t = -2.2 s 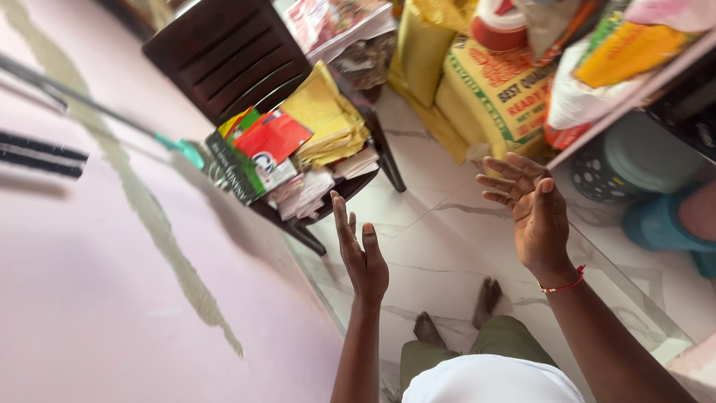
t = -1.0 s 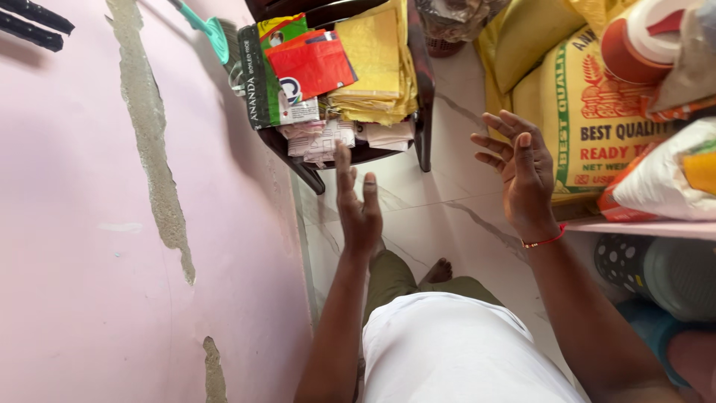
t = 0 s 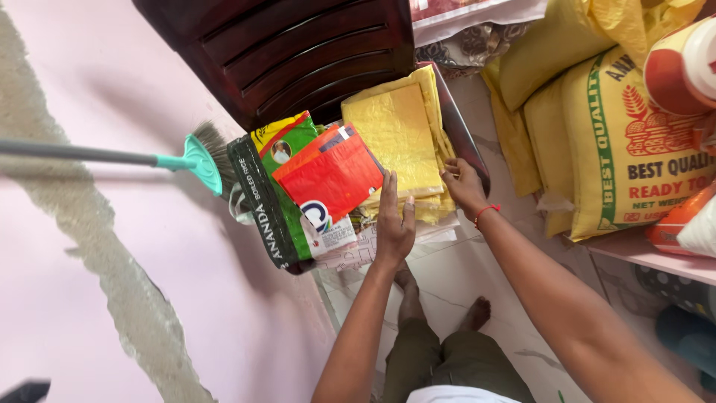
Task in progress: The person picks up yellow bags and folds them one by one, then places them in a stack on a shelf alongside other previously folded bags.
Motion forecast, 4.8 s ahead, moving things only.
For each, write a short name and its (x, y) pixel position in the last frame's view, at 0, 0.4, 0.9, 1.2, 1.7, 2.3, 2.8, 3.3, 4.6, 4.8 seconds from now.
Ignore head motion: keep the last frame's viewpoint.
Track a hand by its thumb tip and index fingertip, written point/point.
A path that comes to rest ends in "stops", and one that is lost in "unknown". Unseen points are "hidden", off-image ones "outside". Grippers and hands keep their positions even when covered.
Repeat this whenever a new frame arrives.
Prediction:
yellow woven plastic bag: (397, 140) (398, 135) (432, 115) (444, 169) (528, 180) (707, 205) outside outside (624, 289) (619, 282)
left hand: (410, 199)/(392, 172) (395, 195)/(379, 171) (388, 195)/(370, 170) (434, 206)/(423, 177) (446, 209)/(445, 192) (503, 189)/(560, 172) (664, 209)/(657, 185) (611, 123)/(610, 114) (671, 107)/(618, 95) (667, 115)/(602, 98)
right hand: (443, 171)/(448, 161) (422, 172)/(437, 164) (453, 177)/(462, 165) (476, 227)/(472, 217) (527, 268)/(621, 212) (600, 312)/(695, 252) outside outside (616, 274)/(676, 181) (596, 263)/(655, 178)

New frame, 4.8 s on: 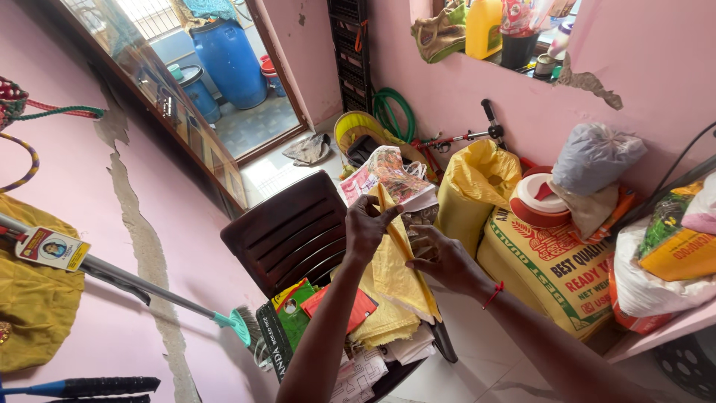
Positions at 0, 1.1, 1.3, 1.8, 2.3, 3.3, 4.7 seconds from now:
yellow woven plastic bag: (401, 260) (426, 237) (430, 225) (407, 242) (390, 258) (387, 266) (408, 281)
left hand: (401, 206)/(387, 208) (401, 219)/(401, 221) (388, 191)/(391, 201) (343, 191)/(356, 190) (297, 228)/(308, 228) (291, 224)/(296, 228) (400, 239)/(391, 216)
right hand: (410, 262)/(412, 225) (466, 195)/(467, 175) (482, 215)/(511, 189) (480, 246)/(474, 243) (469, 226)/(458, 229) (472, 224)/(462, 218) (406, 238)/(401, 226)

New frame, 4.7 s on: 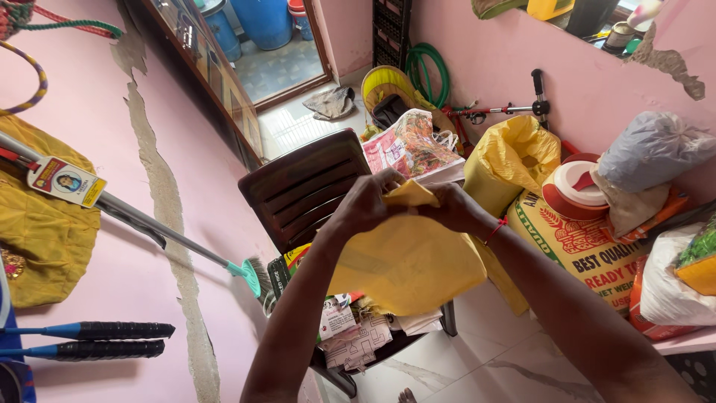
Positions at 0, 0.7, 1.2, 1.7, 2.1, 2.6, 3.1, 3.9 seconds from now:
yellow woven plastic bag: (408, 255) (410, 245) (411, 245) (414, 244) (413, 224) (387, 231) (381, 229) (389, 246)
left hand: (407, 213)/(400, 187) (356, 215)/(351, 211) (364, 224)/(359, 221) (364, 230)/(361, 223) (369, 217)/(372, 205) (361, 203)/(362, 195) (359, 204)/(360, 195) (345, 196)/(334, 172)
right hand: (413, 212)/(409, 198) (462, 195)/(455, 186) (449, 248)/(451, 238) (457, 199)/(451, 193) (470, 204)/(462, 203) (467, 229)/(474, 221) (451, 236)/(449, 213) (465, 191)/(468, 176)

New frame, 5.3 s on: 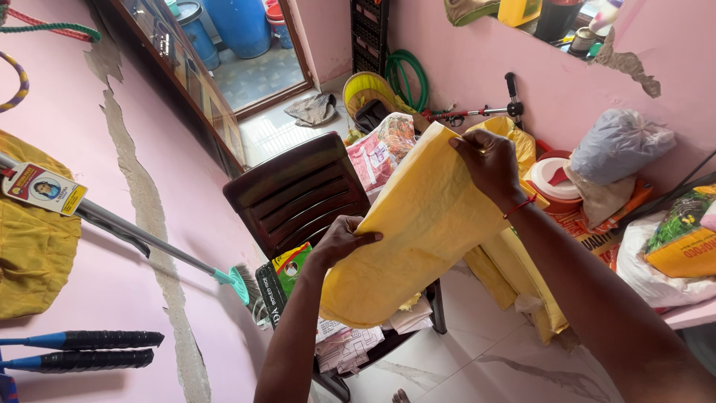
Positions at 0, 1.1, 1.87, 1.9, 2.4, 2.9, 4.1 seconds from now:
yellow woven plastic bag: (414, 224) (400, 193) (390, 202) (390, 202) (395, 191) (408, 211) (403, 197)
left hand: (379, 239)/(378, 237) (354, 195)/(359, 198) (343, 193)/(335, 184) (343, 191)/(333, 179) (362, 206)/(363, 184) (367, 212)/(359, 202) (364, 232)/(364, 222)
right hand: (453, 140)/(459, 144) (454, 187)/(450, 179) (447, 208)/(442, 175) (446, 208)/(442, 176) (453, 200)/(451, 181) (454, 188)/(460, 179) (451, 195)/(457, 170)

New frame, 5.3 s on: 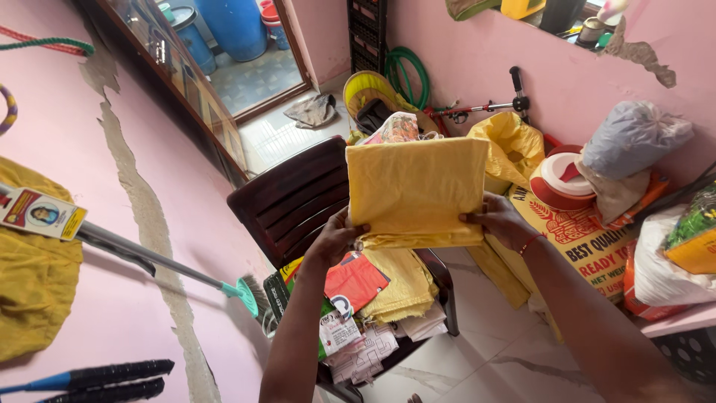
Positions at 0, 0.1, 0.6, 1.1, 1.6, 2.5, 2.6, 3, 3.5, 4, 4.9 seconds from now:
yellow woven plastic bag: (416, 190) (418, 194) (437, 220) (436, 224) (438, 214) (456, 231) (461, 222) (474, 209) (526, 185) (622, 200) outside
left hand: (367, 228)/(367, 210) (365, 226)/(366, 209) (385, 230)/(389, 215) (388, 212)/(389, 199) (400, 212)/(403, 206) (423, 199)/(421, 186) (423, 193)/(420, 179) (429, 174)/(425, 161) (483, 208)/(482, 188) (566, 221)/(564, 200) outside
right hand: (462, 216)/(465, 196) (463, 218)/(497, 164) (454, 218)/(455, 210) (461, 209)/(456, 201) (474, 194)/(469, 192) (498, 183)/(495, 181) (503, 193)/(498, 185) (512, 219)/(508, 205) (566, 237)/(562, 219) (663, 272)/(673, 251) outside

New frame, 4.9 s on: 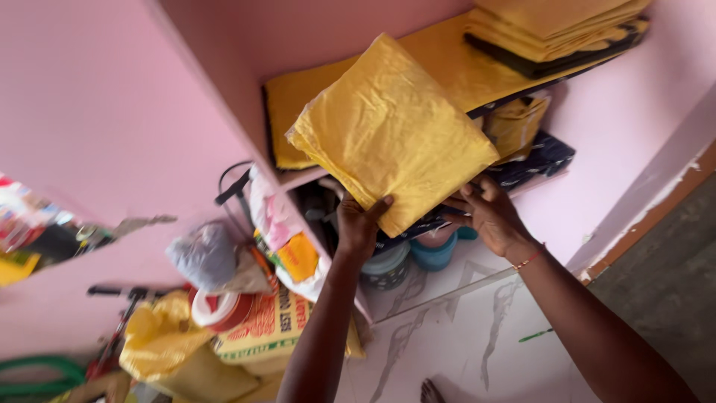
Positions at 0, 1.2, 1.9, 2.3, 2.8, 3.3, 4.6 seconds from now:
yellow woven plastic bag: (392, 134) (449, 53) outside outside outside (553, 1) (549, 8)
left hand: (388, 199)/(379, 181) (426, 54)/(443, 49) outside outside (577, 12)/(546, 1) (580, 20)/(549, 7) (493, 16)/(476, 30)
right hand: (463, 187)/(458, 182) (503, 90)/(491, 80) (581, 11)/outside outside outside (521, 6)/outside outside

